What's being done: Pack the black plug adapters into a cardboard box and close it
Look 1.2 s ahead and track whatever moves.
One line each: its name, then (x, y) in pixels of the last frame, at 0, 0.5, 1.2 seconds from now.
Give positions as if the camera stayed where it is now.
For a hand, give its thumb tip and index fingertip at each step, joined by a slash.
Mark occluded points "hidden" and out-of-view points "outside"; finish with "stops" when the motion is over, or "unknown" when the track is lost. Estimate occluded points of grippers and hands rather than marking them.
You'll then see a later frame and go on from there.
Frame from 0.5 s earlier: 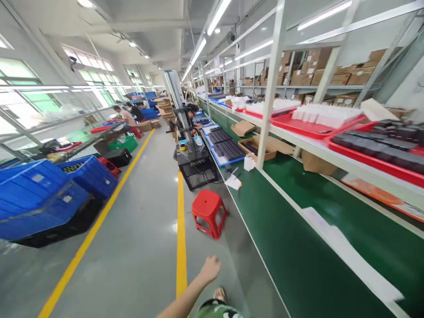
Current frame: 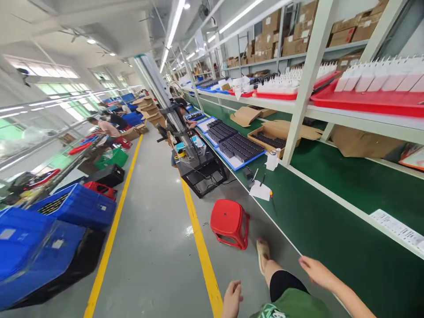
right hand: (292, 254)/(294, 257) (246, 182)/(251, 177) (246, 178)/(254, 174)

